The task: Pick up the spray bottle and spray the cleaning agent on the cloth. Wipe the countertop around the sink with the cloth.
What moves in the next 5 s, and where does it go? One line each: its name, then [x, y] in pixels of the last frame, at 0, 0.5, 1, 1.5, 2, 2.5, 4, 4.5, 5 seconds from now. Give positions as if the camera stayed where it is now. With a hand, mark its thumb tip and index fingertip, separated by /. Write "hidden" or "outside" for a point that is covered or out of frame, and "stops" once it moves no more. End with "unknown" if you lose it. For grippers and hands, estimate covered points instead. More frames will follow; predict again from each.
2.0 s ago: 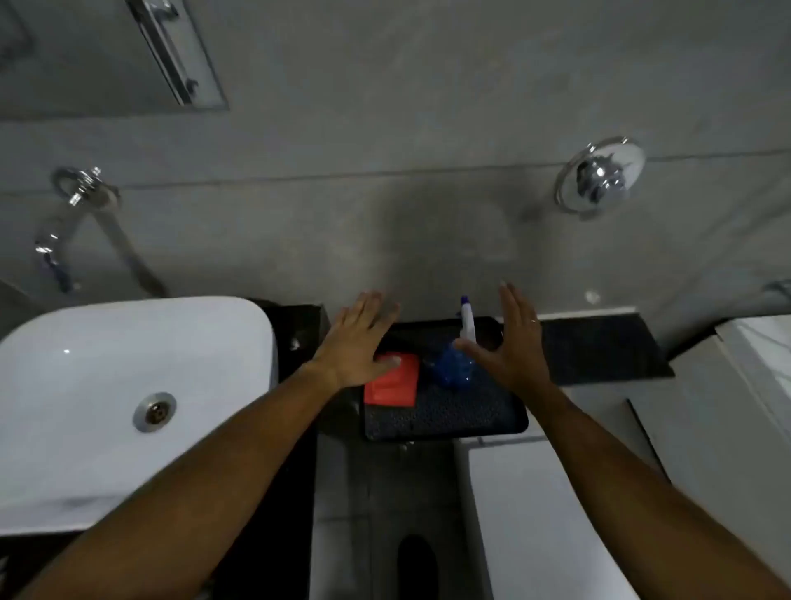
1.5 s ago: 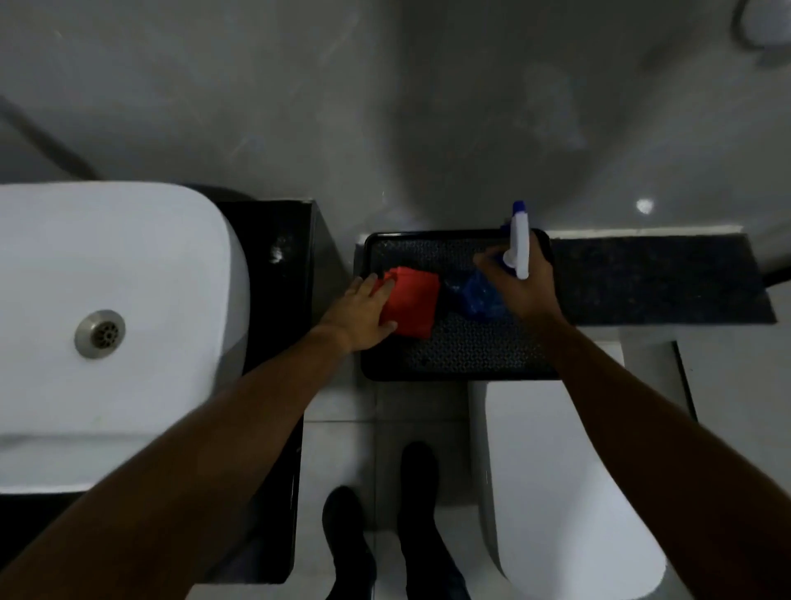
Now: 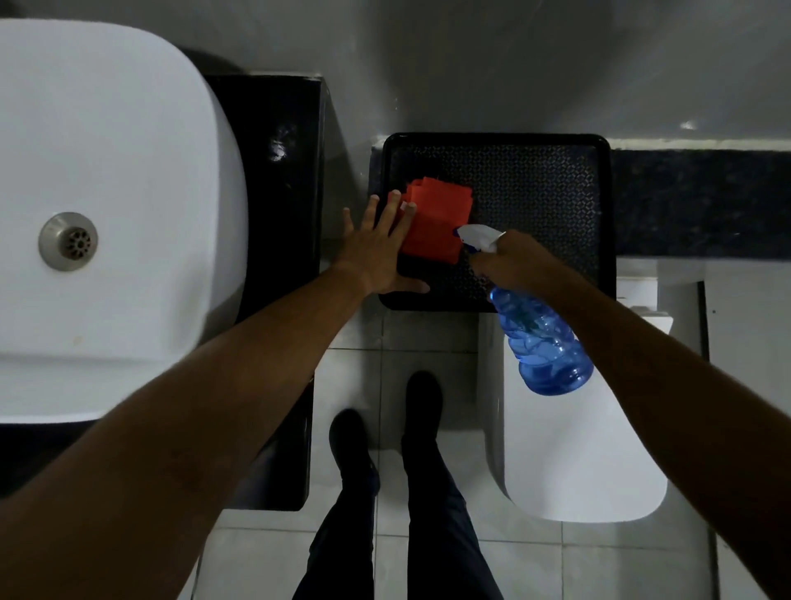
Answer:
blue spray bottle: [534, 322] [534, 304] [530, 340] [530, 316] [540, 312] [557, 184] [570, 173] stops
red cloth: [435, 220] [435, 220] [435, 220] [435, 220] [435, 220] [435, 220] [283, 76] [272, 78] [262, 80]
left hand: [429, 290]/[408, 201] [428, 290]/[407, 202] [424, 289]/[404, 200] [426, 288]/[404, 198] [430, 283]/[411, 192] [433, 273]/[419, 196] [254, 130]/[191, 32] [248, 90]/[170, 30] [281, 242]/[188, 138]
right hand: [476, 263]/[488, 269] [489, 242]/[495, 238] [468, 289]/[487, 292] [475, 261]/[491, 260] [493, 245]/[501, 242] [588, 132]/[596, 104] [280, 137]/[281, 118] unknown

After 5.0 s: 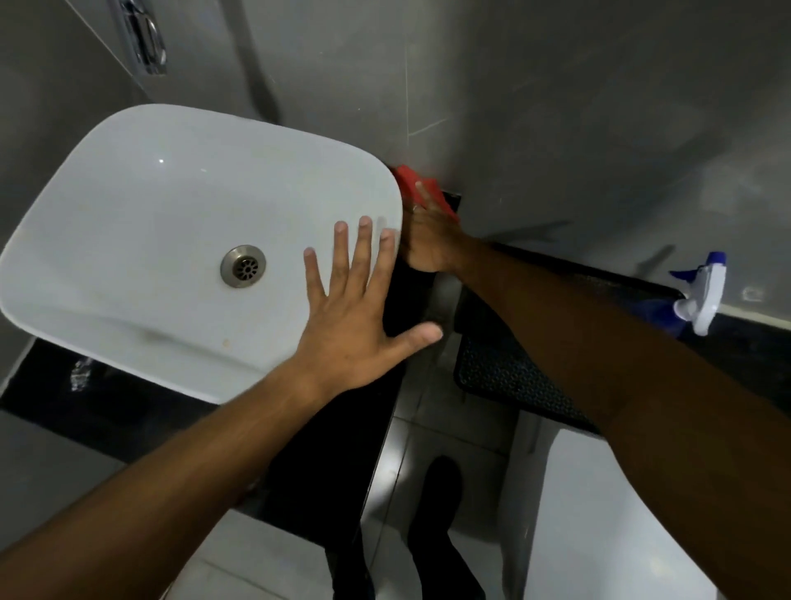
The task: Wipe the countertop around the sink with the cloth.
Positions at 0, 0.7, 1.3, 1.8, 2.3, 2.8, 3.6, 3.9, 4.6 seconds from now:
red cloth: [423, 193] [362, 413] [343, 474] [429, 236] [430, 243] [333, 480] [222, 502] [278, 476] [250, 432]
left hand: [436, 324]/[387, 233] [306, 361]/[299, 286] [328, 391]/[330, 308] [329, 389]/[328, 306] [326, 389]/[328, 307] [311, 390]/[326, 305] [254, 381]/[264, 322] [281, 487]/[272, 435] [255, 450]/[277, 406]
right hand: [400, 234]/[388, 189] [339, 451]/[335, 405] [318, 506]/[326, 461] [417, 249]/[436, 223] [398, 279]/[401, 240] [313, 516]/[323, 465] [255, 475]/[274, 438] [315, 385]/[317, 355] [258, 359]/[274, 312]

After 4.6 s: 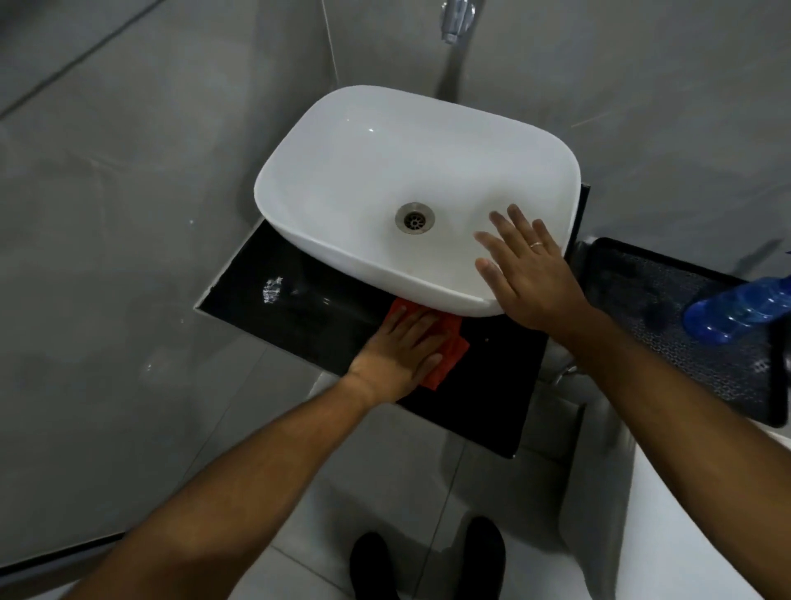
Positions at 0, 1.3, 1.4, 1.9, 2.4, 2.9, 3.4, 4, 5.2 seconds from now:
red cloth: [433, 340] [277, 263] [277, 261] [244, 304] [254, 290] [305, 328] [431, 391] [234, 304] [408, 403]
left hand: [436, 355]/[443, 329] [277, 269]/[284, 245] [276, 269]/[283, 244] [243, 314]/[253, 288] [252, 300]/[263, 275] [309, 343]/[319, 315] [435, 425]/[445, 387] [237, 337]/[243, 298] [390, 338]/[400, 308]
right hand: [484, 258]/[482, 233] [334, 259]/[344, 206] [325, 262]/[338, 205] [326, 257]/[339, 204] [327, 256]/[338, 204] [330, 261]/[340, 210] [338, 268]/[349, 214] [341, 272]/[351, 213] [416, 414]/[430, 374]

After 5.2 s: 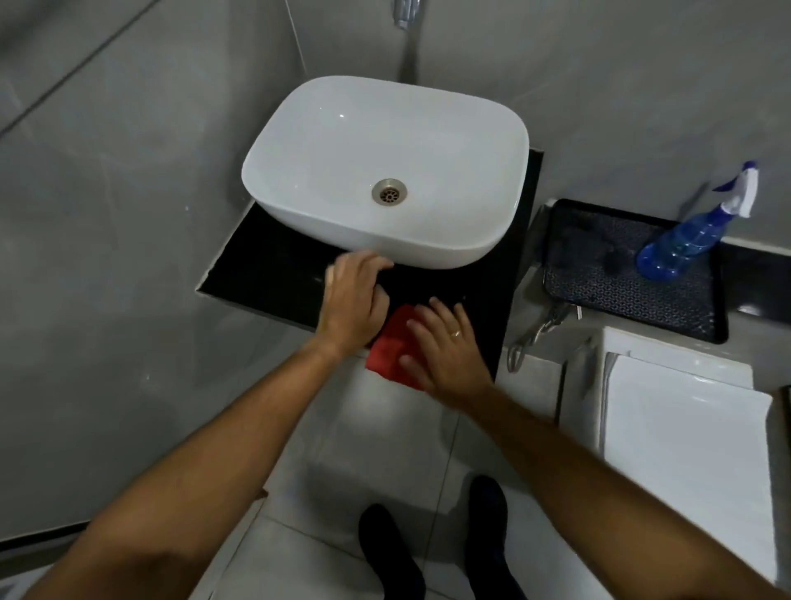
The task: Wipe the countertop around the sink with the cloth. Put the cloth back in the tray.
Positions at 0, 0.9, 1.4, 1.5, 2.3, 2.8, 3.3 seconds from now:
red cloth: [398, 348] [480, 338] [518, 219] [525, 203] [597, 196] [603, 206] [593, 224]
left hand: [376, 287]/[382, 262] [530, 226]/[533, 186] [537, 207]/[536, 165] [539, 199]/[537, 158] [610, 201]/[584, 176] [586, 193]/[588, 194] [579, 236]/[576, 224]
right hand: [405, 355]/[414, 321] [458, 332]/[498, 311] [496, 230]/[529, 208] [501, 209]/[536, 190] [582, 198]/[602, 179] [608, 201]/[621, 186] [612, 228]/[609, 211]

